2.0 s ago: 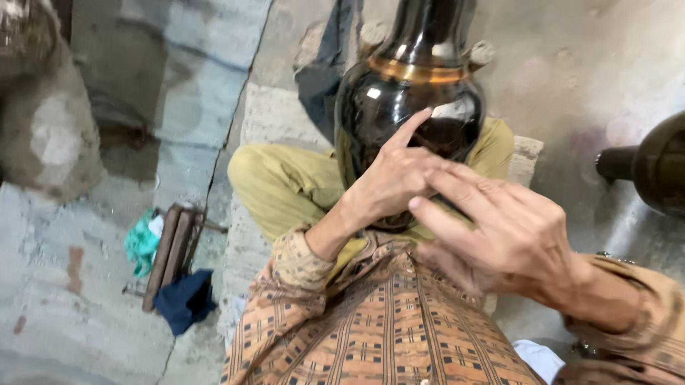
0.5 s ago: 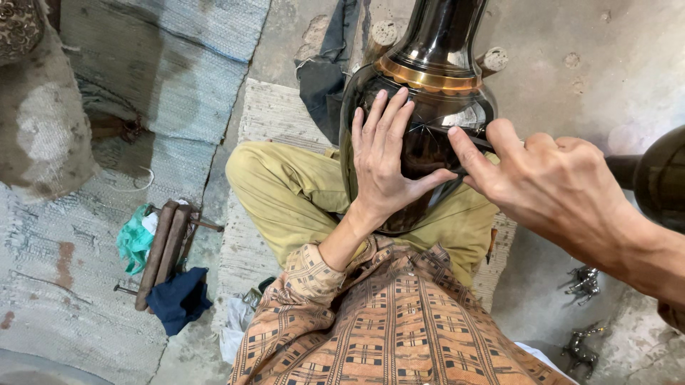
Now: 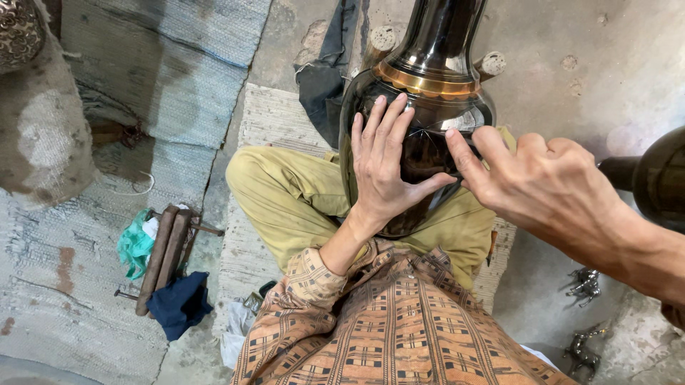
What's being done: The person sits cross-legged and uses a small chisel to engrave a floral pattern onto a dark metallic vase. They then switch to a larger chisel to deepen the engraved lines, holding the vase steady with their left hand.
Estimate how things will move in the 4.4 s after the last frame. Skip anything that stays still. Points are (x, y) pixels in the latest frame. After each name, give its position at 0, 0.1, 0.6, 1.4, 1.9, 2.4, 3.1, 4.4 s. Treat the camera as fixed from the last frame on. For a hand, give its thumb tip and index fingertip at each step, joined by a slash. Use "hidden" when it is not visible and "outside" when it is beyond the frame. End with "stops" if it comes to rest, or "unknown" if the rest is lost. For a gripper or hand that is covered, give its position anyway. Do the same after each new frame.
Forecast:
black metal divider compass: (473, 143) (471, 143) (486, 142) (509, 167) (509, 176) (510, 179) (495, 166) (510, 208)
left hand: (453, 175)/(406, 107) (453, 175)/(406, 107) (450, 173)/(413, 115) (446, 171)/(409, 118) (447, 171)/(407, 118) (451, 171)/(409, 114) (326, 118)/(353, 111) (453, 178)/(406, 112)
right hand: (506, 154)/(461, 127) (506, 155)/(461, 127) (486, 171)/(471, 123) (473, 188)/(502, 130) (469, 192)/(504, 144) (465, 197)/(505, 145) (475, 172)/(490, 150) (483, 210)/(518, 181)

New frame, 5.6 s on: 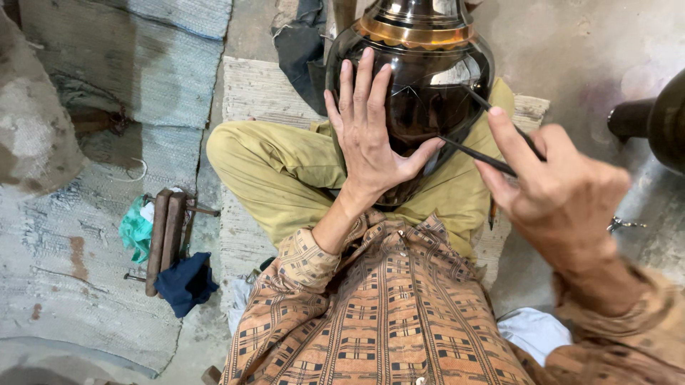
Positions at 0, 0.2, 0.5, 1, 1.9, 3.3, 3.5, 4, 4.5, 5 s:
black metal divider compass: (501, 144) (484, 122) (471, 111) (473, 109) (507, 137) (511, 109) (510, 157) (507, 67) (518, 101) (513, 139)
left hand: (441, 136)/(381, 65) (439, 135)/(377, 64) (435, 138)/(382, 57) (436, 141)/(387, 58) (435, 137)/(388, 58) (320, 83)/(324, 28) (328, 61)/(351, 23) (329, 92)/(326, 55) (312, 71)/(342, 64) (444, 136)/(398, 58)
right hand: (477, 163)/(496, 115) (478, 149)/(468, 97) (489, 135)/(454, 90) (485, 139)/(454, 91) (481, 162)/(506, 97) (486, 117)/(492, 132) (487, 144)/(495, 147) (494, 56)/(483, 65) (483, 113)/(501, 110) (476, 153)/(525, 99)

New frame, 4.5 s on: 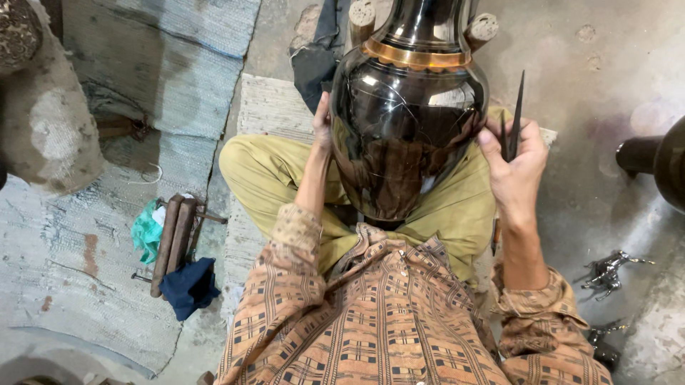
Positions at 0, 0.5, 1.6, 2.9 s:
black metal divider compass: (514, 126) (505, 162) (489, 164) (462, 123)
left hand: (323, 90)/(352, 85) (440, 155)/(396, 83) (436, 148)/(389, 83) (439, 151)/(382, 86)
right hand: (480, 136)/(498, 134) (470, 173)/(516, 125) (475, 181)/(495, 132) (474, 149)/(441, 104)

